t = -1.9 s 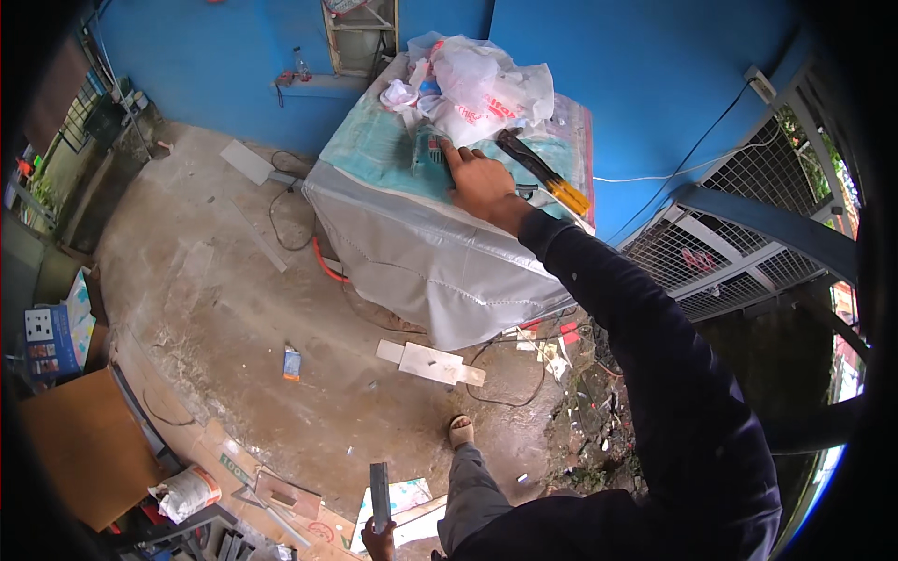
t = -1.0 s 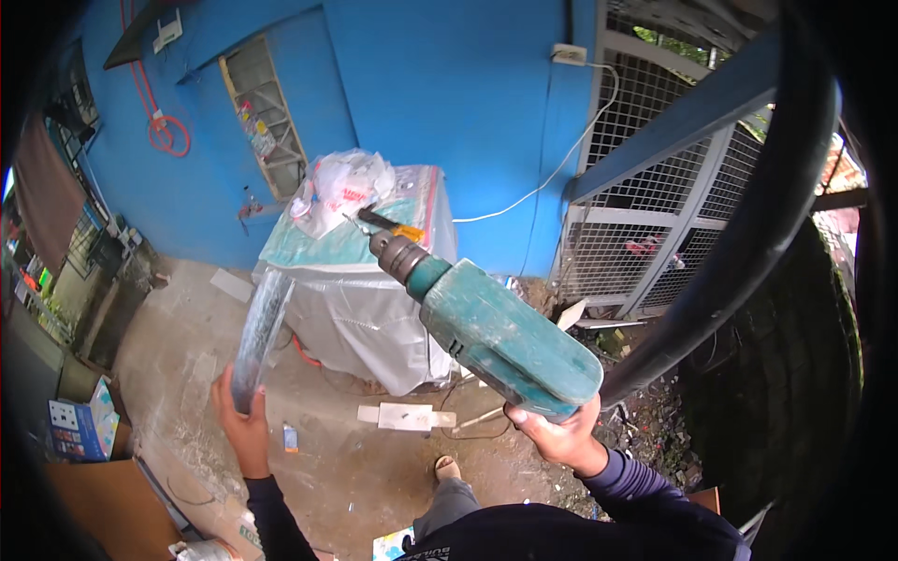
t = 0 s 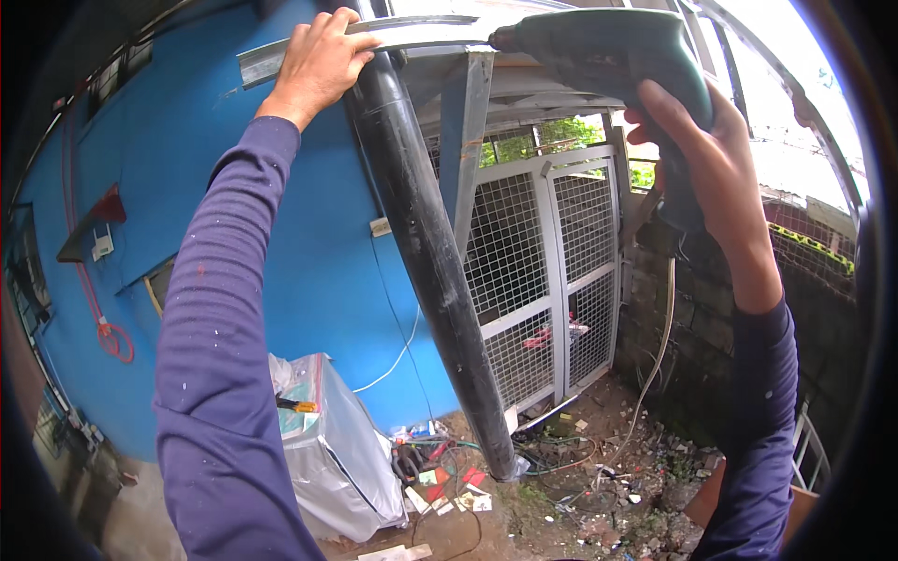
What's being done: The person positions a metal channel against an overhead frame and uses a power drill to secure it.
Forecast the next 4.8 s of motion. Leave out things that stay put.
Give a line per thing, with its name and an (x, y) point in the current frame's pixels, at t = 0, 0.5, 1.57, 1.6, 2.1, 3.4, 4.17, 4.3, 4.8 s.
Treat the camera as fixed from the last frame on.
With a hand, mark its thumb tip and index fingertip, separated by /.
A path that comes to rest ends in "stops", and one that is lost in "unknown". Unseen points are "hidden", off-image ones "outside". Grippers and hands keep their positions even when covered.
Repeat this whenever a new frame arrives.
teal corded power drill: (617, 59) (564, 35) (608, 58) (608, 61) (611, 55) (603, 59) (602, 76) (614, 80) (607, 84)
galvanized metal channel: (365, 36) (373, 47) (377, 43) (378, 45) (381, 43) (382, 52) (257, 81) stops
right hand: (650, 87)/(648, 87) (571, 32)/(575, 39) (536, 1)/(546, 11) (536, 0)/(546, 10) outside/(551, 8) outside/(528, 8) (524, 5)/(547, 13) (529, 5)/(555, 21) (531, 10)/(555, 24)

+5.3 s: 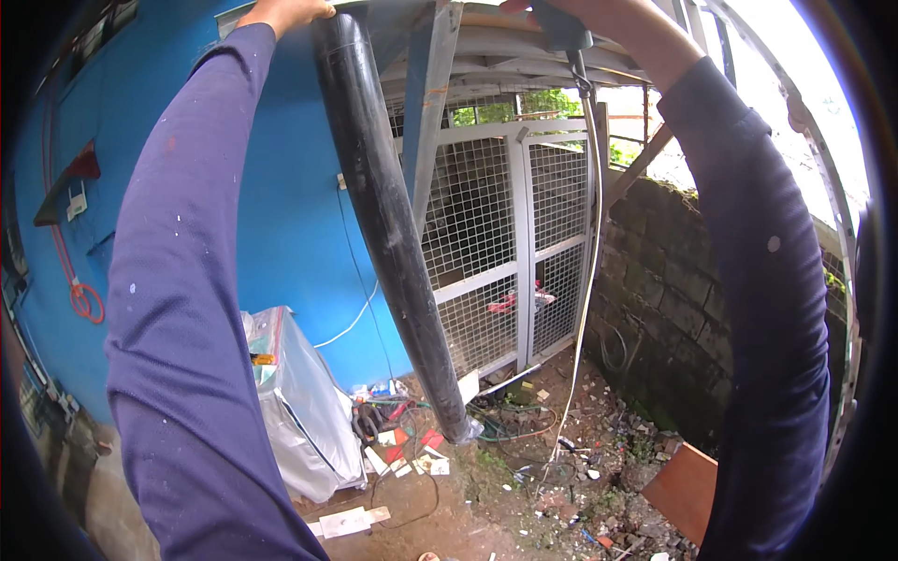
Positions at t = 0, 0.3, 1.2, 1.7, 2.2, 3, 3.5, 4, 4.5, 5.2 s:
teal corded power drill: (564, 25) (551, 17) (545, 19) (558, 29) (554, 30) (553, 31) (563, 28) (537, 29) (528, 8) outside
galvanized metal channel: (232, 20) outside outside hidden hidden hidden (228, 11) (208, 16) outside outside

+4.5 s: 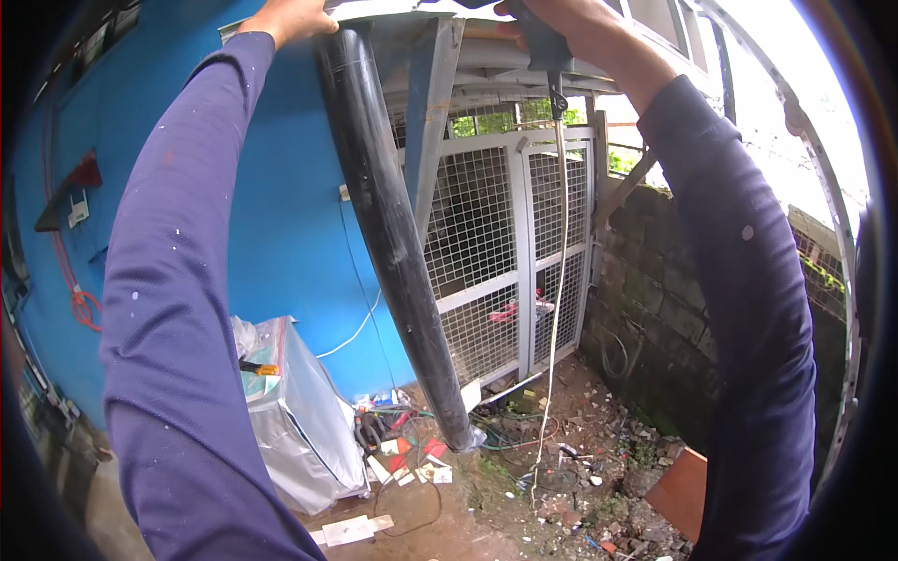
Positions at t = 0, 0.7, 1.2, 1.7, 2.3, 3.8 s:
teal corded power drill: (533, 28) outside outside outside (577, 134) (217, 371)
galvanized metal channel: (351, 10) outside outside hidden hidden (204, 381)
right hand: outside outside outside outside (627, 188)/(615, 153) (254, 392)/(236, 379)

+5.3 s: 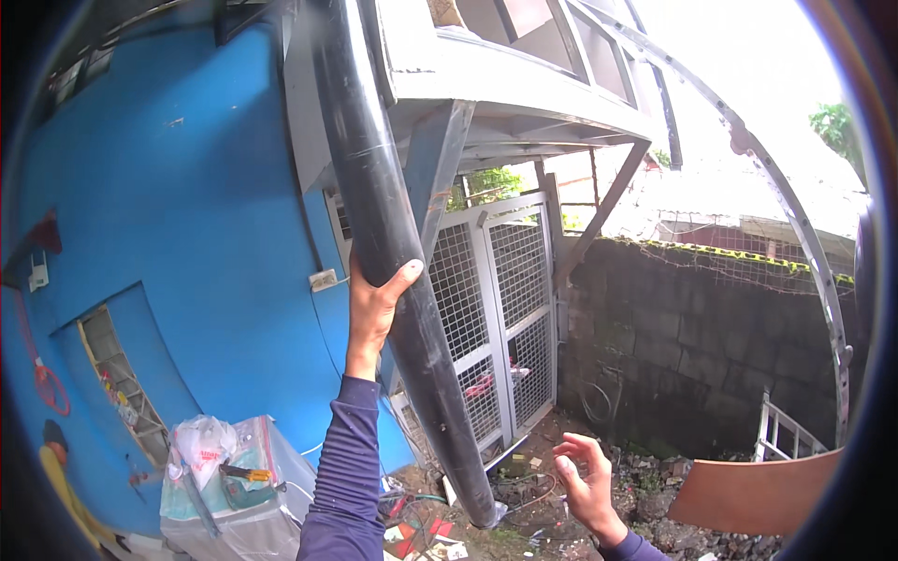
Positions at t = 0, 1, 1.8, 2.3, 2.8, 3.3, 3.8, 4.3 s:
left hand: (417, 263)/(384, 228) (405, 267)/(378, 237) (392, 270)/(368, 239) stops
right hand: (555, 461)/(566, 436) (569, 425)/(575, 412) (558, 429)/(563, 417) (566, 378)/(566, 364) (526, 84)/(524, 85) (476, 63)/(474, 53) (462, 72)/(434, 69) (476, 66)/(462, 46)

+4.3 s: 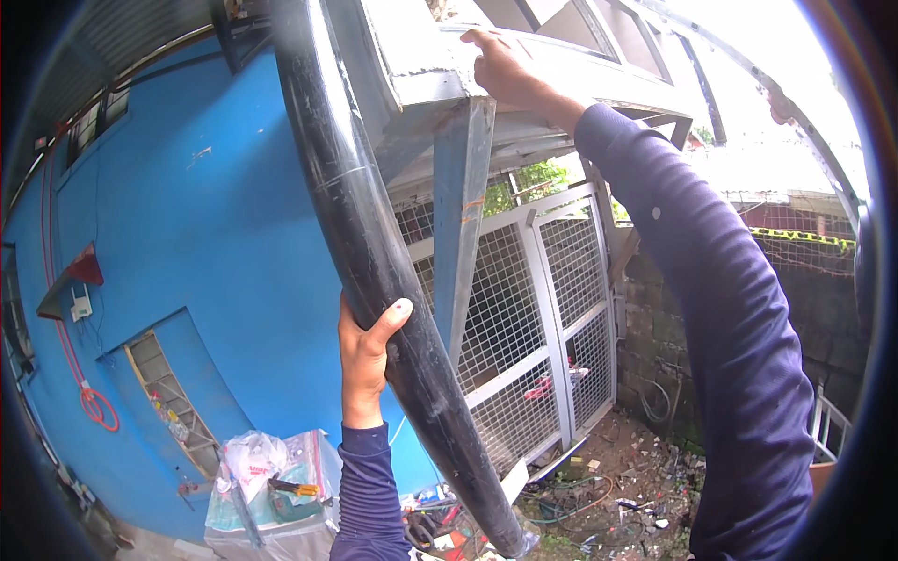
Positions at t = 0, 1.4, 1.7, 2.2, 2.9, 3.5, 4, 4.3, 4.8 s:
right hand: (483, 59)/(463, 39) (481, 70)/(470, 60) (481, 76)/(470, 63) (482, 70)/(473, 60) (499, 65)/(478, 50) (494, 8)/(492, 23) (492, 3)/(488, 20) (489, 7)/(484, 23) (484, 2)/(474, 21)

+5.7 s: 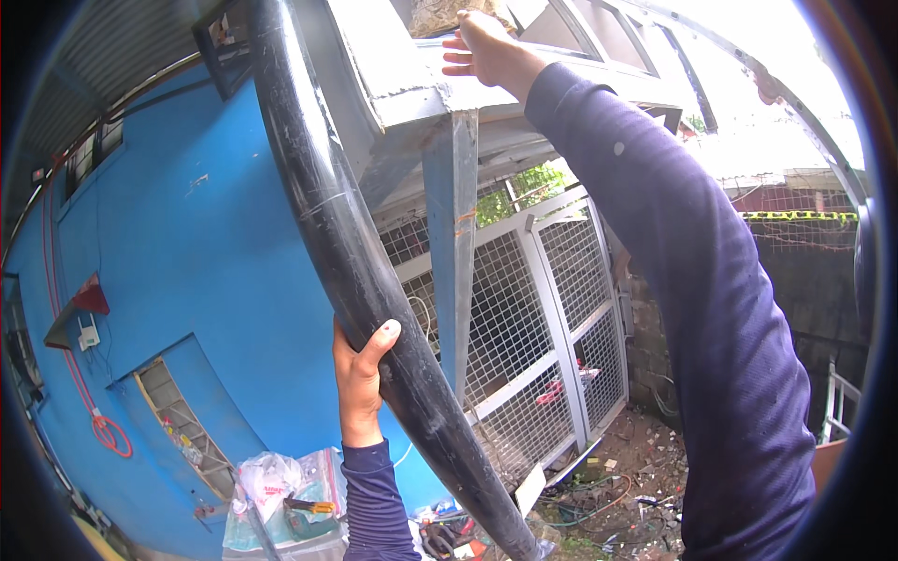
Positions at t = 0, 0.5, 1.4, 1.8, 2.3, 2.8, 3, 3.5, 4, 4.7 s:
left hand: (392, 324)/(372, 295) (391, 324)/(372, 296) (392, 324)/(374, 294) (392, 325)/(373, 295) (390, 327)/(369, 294) (383, 337)/(360, 300) (390, 324)/(374, 296) (362, 318)/(363, 306) (378, 325)/(367, 299) (386, 330)/(364, 299)
right hand: (461, 17)/(455, 27) (459, 16)/(452, 35) outside outside outside/(420, 1) (546, 287)/(543, 320) (593, 435)/(586, 440) (610, 437)/(571, 435) (604, 455)/(593, 470) (595, 486)/(594, 502)

